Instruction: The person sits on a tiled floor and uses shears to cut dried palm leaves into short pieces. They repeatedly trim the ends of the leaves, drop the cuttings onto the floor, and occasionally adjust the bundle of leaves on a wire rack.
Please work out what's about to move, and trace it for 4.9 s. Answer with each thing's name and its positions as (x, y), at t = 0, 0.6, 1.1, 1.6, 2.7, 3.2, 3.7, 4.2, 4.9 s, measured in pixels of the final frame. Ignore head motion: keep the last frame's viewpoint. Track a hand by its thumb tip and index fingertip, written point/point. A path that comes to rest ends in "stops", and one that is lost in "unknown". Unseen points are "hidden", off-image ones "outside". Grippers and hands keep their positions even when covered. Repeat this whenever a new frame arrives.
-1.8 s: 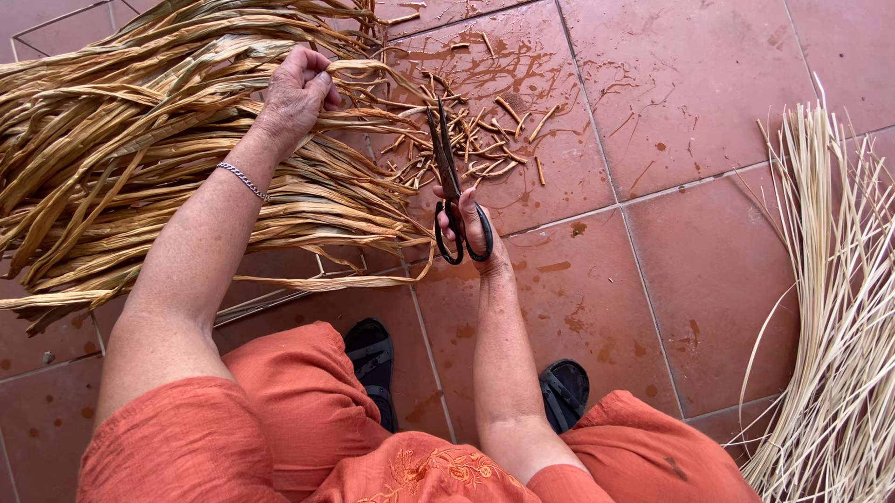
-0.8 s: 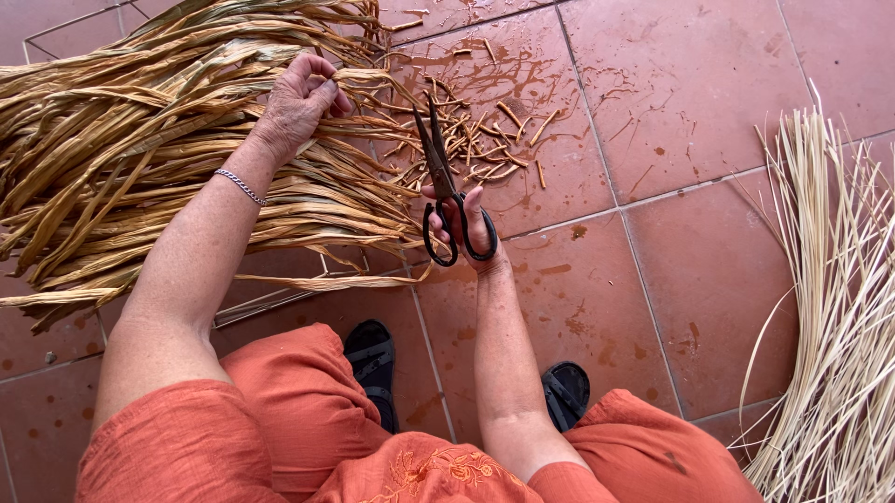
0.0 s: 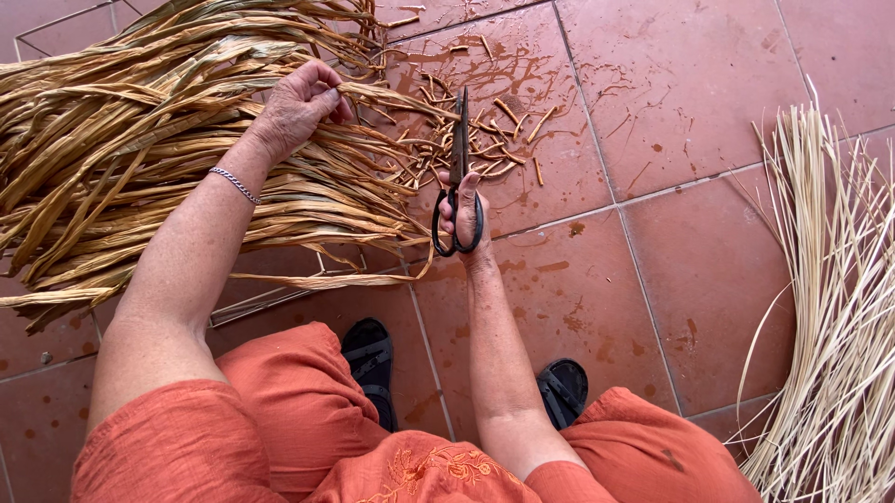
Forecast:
black-handled metal shears: (459, 179) (400, 207) (381, 225) (395, 207) (389, 189) (379, 192) (374, 206) (379, 205) (415, 189)
bundle of dried golden-brown palm leaves: (172, 147) (167, 150) (151, 147) (154, 150) (178, 153) (169, 169) (167, 163) (174, 150) (167, 155)
left hand: (339, 91)/(340, 88) (350, 149)/(359, 153) (284, 81)/(255, 26) (260, 60)/(261, 46) (254, 63)/(255, 69) (319, 115)/(311, 116) (321, 89)/(308, 85) (310, 83)/(304, 82) (331, 70)/(334, 76)
right hand: (476, 174)/(439, 180) (386, 215)/(390, 220) (360, 237)/(378, 230) (381, 217)/(386, 217) (383, 205)/(383, 185) (366, 201)/(368, 182) (362, 215)/(368, 219) (382, 216)/(386, 235) (434, 194)/(399, 184)

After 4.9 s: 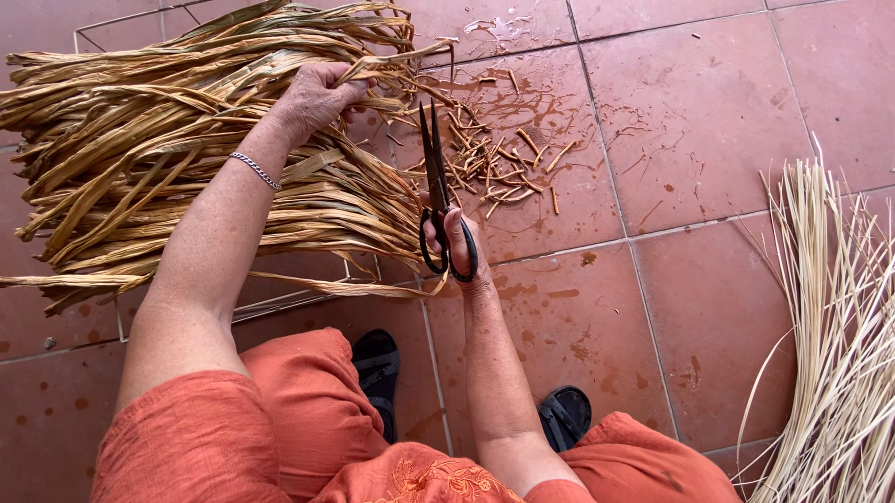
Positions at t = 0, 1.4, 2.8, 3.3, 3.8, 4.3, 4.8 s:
black-handled metal shears: (439, 201) (421, 193) (416, 194) (436, 183) (445, 184) (445, 197) (456, 184)
left hand: (370, 85)/(372, 91) (350, 94)/(377, 106) (359, 98)/(362, 93) (362, 111)/(368, 108) (361, 120)/(366, 113) (355, 110)/(361, 104) (353, 106)/(358, 103)
right hand: (458, 207)/(423, 196) (428, 205)/(408, 193) (411, 209)/(406, 205) (454, 193)/(419, 185) (451, 186)/(424, 190) (486, 197)/(418, 207) (473, 186)/(432, 192)

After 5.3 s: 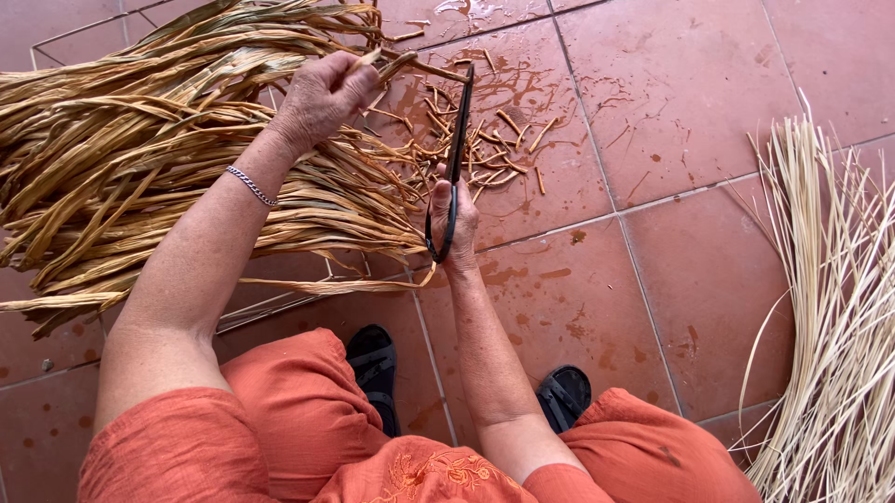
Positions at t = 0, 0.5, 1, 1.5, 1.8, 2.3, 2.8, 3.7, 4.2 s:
black-handled metal shears: (453, 170) (462, 170) (478, 171) (461, 183) (464, 179) (471, 174) (458, 189) (415, 190) (480, 182)
left hand: (373, 77)/(373, 84) (360, 100)/(364, 106) (374, 144)/(358, 105) (363, 99)/(368, 100) (361, 106)/(371, 102) (366, 113)/(360, 108) (360, 142)/(355, 123) (360, 128)/(357, 103) (352, 115)/(350, 82)
right hand: (441, 183)/(442, 169) (475, 175)/(440, 177) (485, 171)/(461, 180) (478, 183)/(445, 191) (489, 179)/(445, 183) (483, 170)/(452, 185) (469, 193)/(443, 201) (429, 181)/(404, 207) (493, 180)/(465, 200)

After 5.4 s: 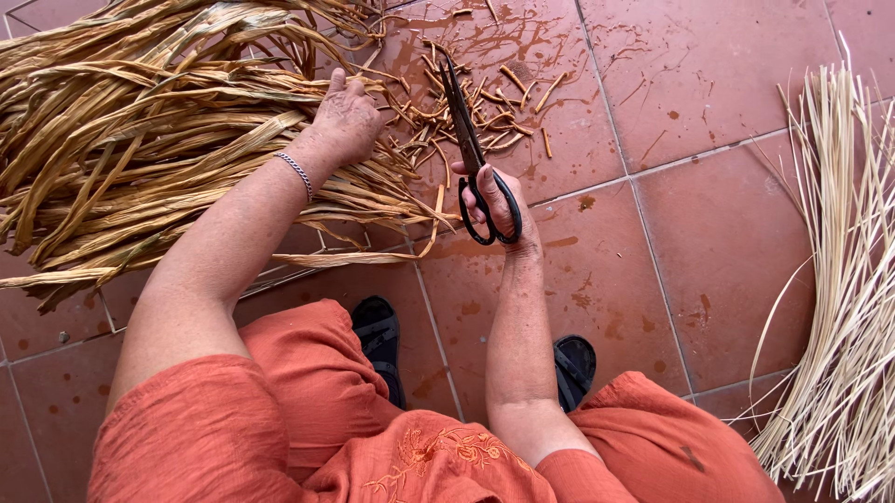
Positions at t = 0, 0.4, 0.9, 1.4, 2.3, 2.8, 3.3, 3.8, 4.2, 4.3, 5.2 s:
black-handled metal shears: (473, 159) (460, 164) (447, 155) (437, 163) (475, 154) (466, 156) (443, 166) (442, 165) (435, 166) (430, 164) (378, 193)
bundle of dried golden-brown palm leaves: (173, 136) (174, 132) (168, 132) (170, 135) (160, 159) (156, 178) (159, 179) (133, 190) (83, 236) (80, 238) (111, 209)
thin wire rack: (203, 156) (203, 156) (203, 156) (203, 156) (203, 156) (203, 156) (203, 156) (157, 191) (108, 240) (106, 216) (106, 216)
left hand: (366, 140)/(371, 130) (379, 99)/(375, 103) (377, 103)/(376, 105) (363, 85)/(368, 79) (355, 241)/(353, 175) (298, 266)/(342, 200) (304, 245)/(314, 173) (280, 248)/(286, 233) (272, 301)/(260, 284) (264, 242)/(259, 242) (270, 135)/(269, 146)
right hand: (486, 166)/(456, 168) (478, 173)/(447, 174) (454, 163)/(435, 172) (451, 178)/(428, 172) (485, 153)/(455, 164) (473, 153)/(445, 160) (439, 170)/(424, 174) (436, 174)/(423, 173) (428, 172)/(417, 174) (424, 175)/(414, 178) (389, 214)/(373, 205)

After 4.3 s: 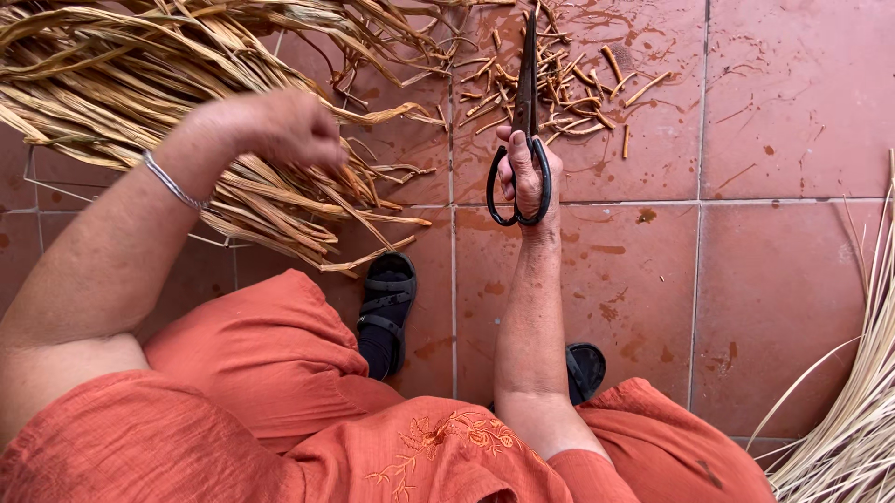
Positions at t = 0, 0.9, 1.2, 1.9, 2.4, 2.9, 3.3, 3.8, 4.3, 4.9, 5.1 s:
black-handled metal shears: (524, 126) (465, 140) (434, 135) (422, 138) (462, 138) (491, 142) (514, 127) (497, 127) (500, 126) (482, 125) (500, 129)
bundle of dried golden-brown palm leaves: (175, 98) (196, 83) (190, 78) (191, 77) (195, 80) (197, 70) (195, 61) (189, 60) (191, 57) stops
left hand: (341, 157)/(332, 156) (363, 57)/(358, 69) (364, 59)/(365, 58) (367, 70)/(365, 69) (366, 38)/(366, 33) (383, 74)/(383, 59) (418, 57)/(414, 39) (426, 66)/(425, 56) (419, 42)/(419, 43) (421, 40)/(422, 40) (413, 26)/(415, 27)
right hand: (518, 133)/(500, 136) (472, 163)/(453, 152) (437, 148)/(426, 149) (419, 147)/(424, 171) (465, 140)/(450, 162) (497, 143)/(474, 162) (528, 147)/(496, 135) (496, 138)/(483, 130) (502, 140)/(480, 138) (482, 136)/(465, 146) (505, 135)/(480, 147)

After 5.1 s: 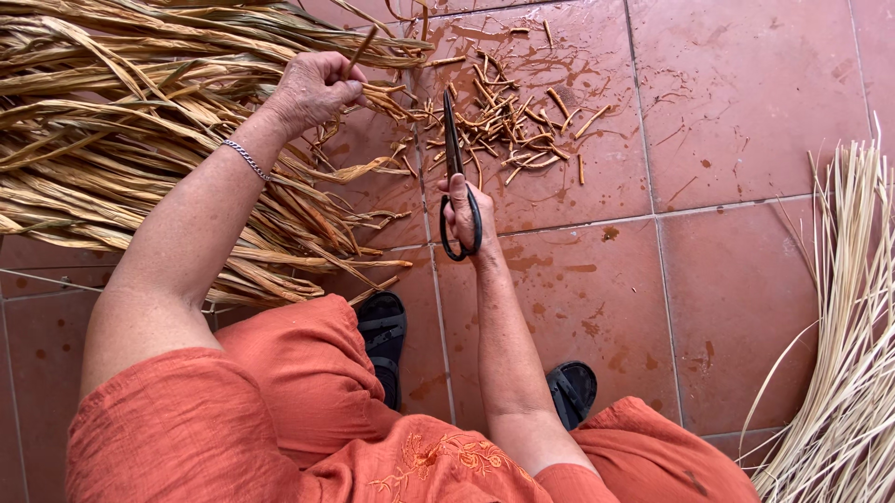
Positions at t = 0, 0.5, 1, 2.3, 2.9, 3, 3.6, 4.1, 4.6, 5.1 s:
black-handled metal shears: (454, 170) (441, 198) (426, 179) (372, 245) (468, 186) (459, 180) (408, 169) (404, 174) (424, 161) (441, 166)
left hand: (357, 85)/(359, 86) (325, 78)/(344, 74) (308, 95)/(324, 99) (324, 134)/(320, 119) (335, 99)/(344, 95) (335, 83)/(338, 77) (346, 87)/(341, 64) (347, 81)/(344, 73) (354, 104)/(357, 89) (352, 84)/(351, 81)
right hand: (458, 176)/(439, 188) (466, 196)/(425, 209) (433, 184)/(415, 194) (350, 250)/(363, 247) (491, 191)/(448, 190) (486, 197)/(441, 188) (405, 184)/(402, 185) (401, 187)/(398, 201) (409, 174)/(424, 154) (444, 181)/(424, 172)

